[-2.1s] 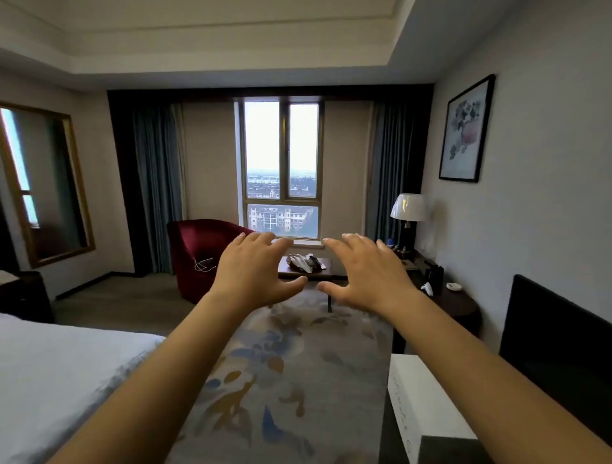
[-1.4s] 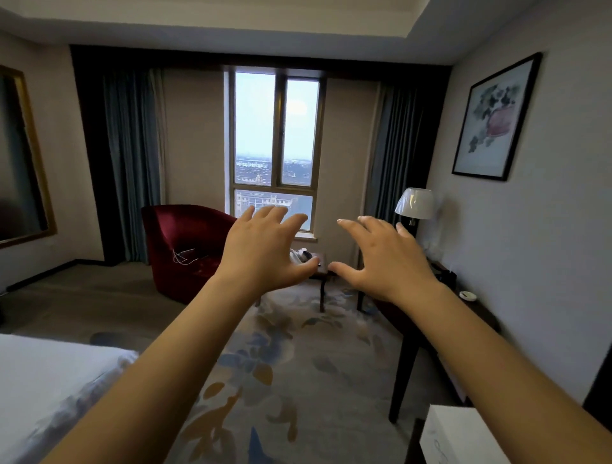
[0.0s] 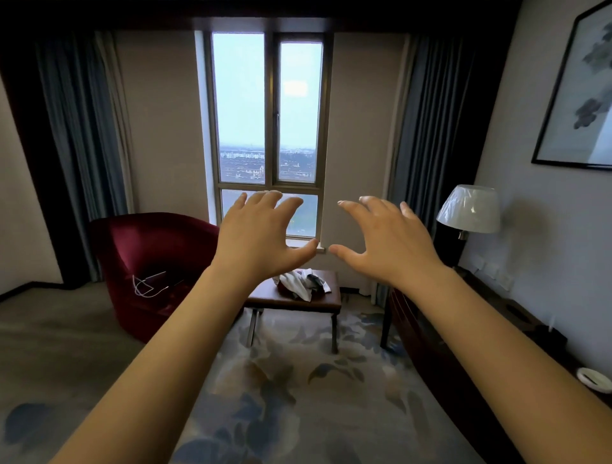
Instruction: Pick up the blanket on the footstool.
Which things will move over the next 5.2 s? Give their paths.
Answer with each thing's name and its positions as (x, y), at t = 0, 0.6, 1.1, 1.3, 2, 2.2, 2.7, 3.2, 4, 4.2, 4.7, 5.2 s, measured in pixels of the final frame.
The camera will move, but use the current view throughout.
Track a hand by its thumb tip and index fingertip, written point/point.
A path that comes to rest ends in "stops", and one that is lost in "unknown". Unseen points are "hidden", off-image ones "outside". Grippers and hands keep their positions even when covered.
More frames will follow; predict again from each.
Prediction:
left hand: (316, 238)/(299, 198) (313, 199)/(305, 179) (317, 185)/(310, 170) (314, 183)/(308, 170) (311, 173)/(306, 165) (312, 170)/(307, 163) (306, 174)/(301, 167) (299, 203)/(295, 199) (301, 265)/(297, 261) (299, 277)/(297, 269) (293, 283)/(292, 274) (289, 275)/(291, 273)
right hand: (330, 243)/(342, 196) (321, 199)/(328, 175) (323, 186)/(327, 169) (319, 184)/(323, 169) (314, 171)/(318, 160) (315, 167)/(318, 157) (310, 175)/(313, 167) (302, 201)/(305, 194) (305, 268)/(302, 257) (305, 277)/(302, 266) (302, 283)/(298, 274) (304, 276)/(301, 273)

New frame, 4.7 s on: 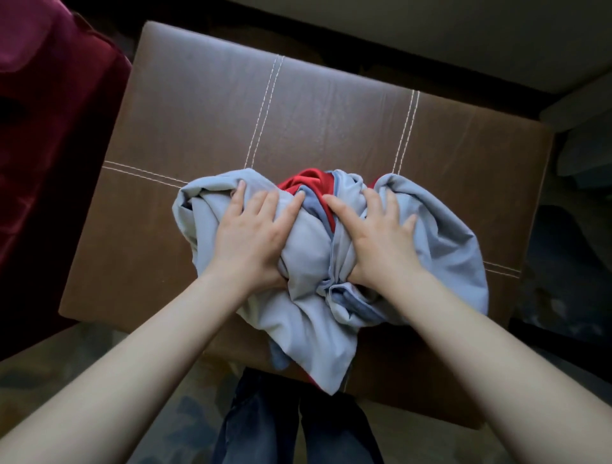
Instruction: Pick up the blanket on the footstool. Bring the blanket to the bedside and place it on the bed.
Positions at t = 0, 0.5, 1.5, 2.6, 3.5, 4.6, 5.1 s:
left hand: (290, 275)/(297, 190) (266, 253)/(272, 251) unknown
right hand: (340, 264)/(329, 192) (361, 253)/(346, 212) unknown

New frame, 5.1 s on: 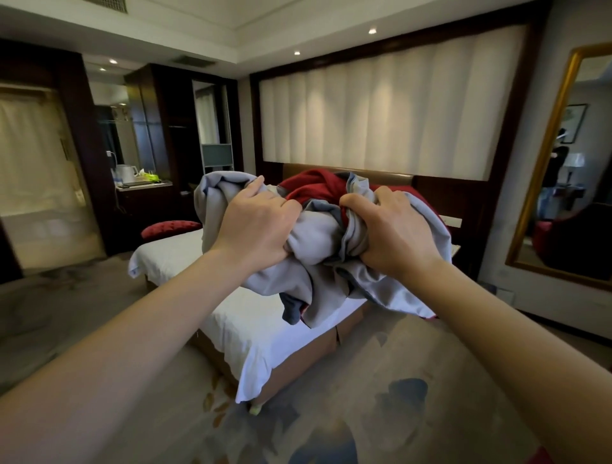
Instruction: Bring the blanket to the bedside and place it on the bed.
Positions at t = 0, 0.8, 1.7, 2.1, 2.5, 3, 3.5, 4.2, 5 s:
gray, red and blue blanket: (320, 241) (239, 218) (204, 198) (177, 188) (169, 186) (168, 174) (158, 172) (167, 169) (181, 163)
left hand: (278, 226)/(282, 219) (208, 210)/(209, 205) (182, 192)/(180, 189) (156, 181)/(156, 179) (151, 182)/(151, 179) (152, 171)/(152, 168) (144, 170)/(144, 168) (157, 167)/(157, 164) (173, 161)/(174, 158)
right hand: (358, 241)/(344, 199) (261, 219)/(251, 189) (217, 197)/(213, 179) (190, 187)/(187, 171) (182, 185)/(178, 171) (177, 173)/(175, 161) (168, 172)/(165, 160) (176, 170)/(173, 158) (188, 164)/(186, 153)

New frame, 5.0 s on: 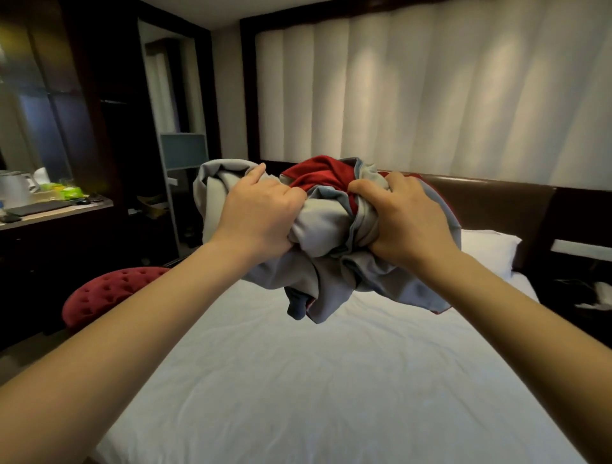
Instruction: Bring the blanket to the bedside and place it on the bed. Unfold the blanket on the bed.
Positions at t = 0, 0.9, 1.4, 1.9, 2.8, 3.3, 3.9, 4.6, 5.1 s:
gray, red and blue blanket: (326, 232) (370, 252) (353, 327) (324, 381) (323, 407) (322, 403) (326, 406) (363, 415) (366, 407)
left hand: (283, 223)/(287, 208) (347, 240)/(350, 233) (337, 317)/(339, 313) (309, 369)/(309, 367) (312, 403)/(323, 383) (309, 406)/(327, 381) (341, 406)/(345, 411) (397, 396)/(402, 402) (416, 425)/(422, 419)
right hand: (362, 235)/(352, 186) (397, 260)/(394, 228) (368, 337)/(370, 309) (331, 395)/(339, 371) (337, 424)/(343, 397) (335, 422)/(343, 389) (340, 438)/(340, 432) (443, 447)/(439, 444) (432, 451)/(440, 433)

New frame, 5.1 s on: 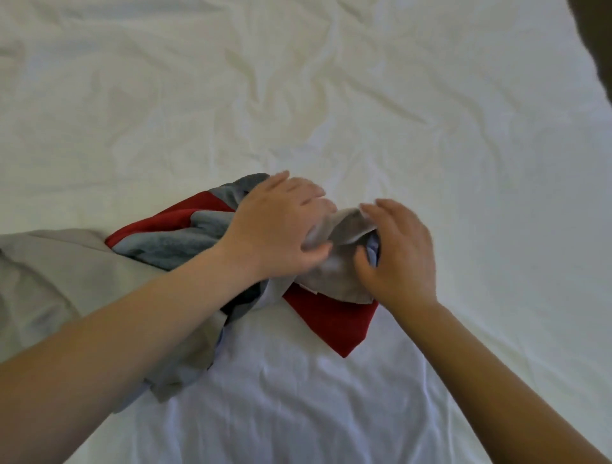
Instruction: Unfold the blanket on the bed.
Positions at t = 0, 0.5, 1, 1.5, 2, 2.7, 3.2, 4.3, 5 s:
gray, red and blue blanket: (206, 273) (185, 285) (226, 292) (226, 284) (260, 271) (274, 255) (244, 260) (143, 300) (48, 318)
left hand: (323, 236)/(329, 206) (281, 289)/(291, 288) (295, 361)/(308, 355) (284, 292)/(306, 264) (263, 160)/(265, 135) (264, 289)/(281, 262) (191, 311)/(197, 324) (4, 352)/(23, 322) outside
right hand: (362, 247)/(367, 204) (385, 232)/(375, 230) (459, 240)/(434, 233) (346, 274)/(337, 261) (371, 256)/(389, 252) (346, 263)/(335, 249) (397, 246)/(394, 232) (91, 355)/(77, 338) outside

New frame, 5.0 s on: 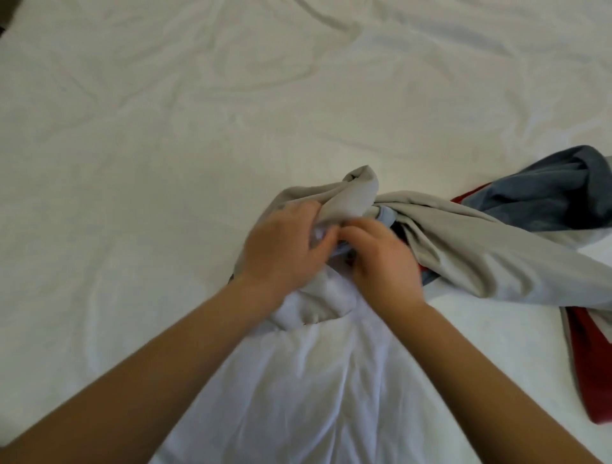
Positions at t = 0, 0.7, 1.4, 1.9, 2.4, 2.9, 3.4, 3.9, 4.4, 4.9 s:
gray, red and blue blanket: (440, 244) (405, 220) (390, 205) (389, 198) (393, 193) (363, 205) (350, 234) (328, 223) (317, 210) (295, 217)
left hand: (338, 229)/(320, 210) (232, 152)/(236, 143) (300, 221)/(298, 183) (285, 84)/(289, 68) (288, 167)/(299, 144) (218, 199)/(216, 211) (204, 278)/(204, 234) (199, 143)/(201, 155) (228, 245)/(234, 205) (163, 248)/(177, 251)
right hand: (346, 248)/(331, 230) (312, 159)/(318, 139) (344, 183)/(346, 183) (383, 152)/(387, 160) (323, 186)/(335, 154) (305, 221)/(299, 219) (283, 271)/(277, 242) (304, 166)/(293, 149) (236, 258)/(240, 213) (262, 280)/(245, 272)

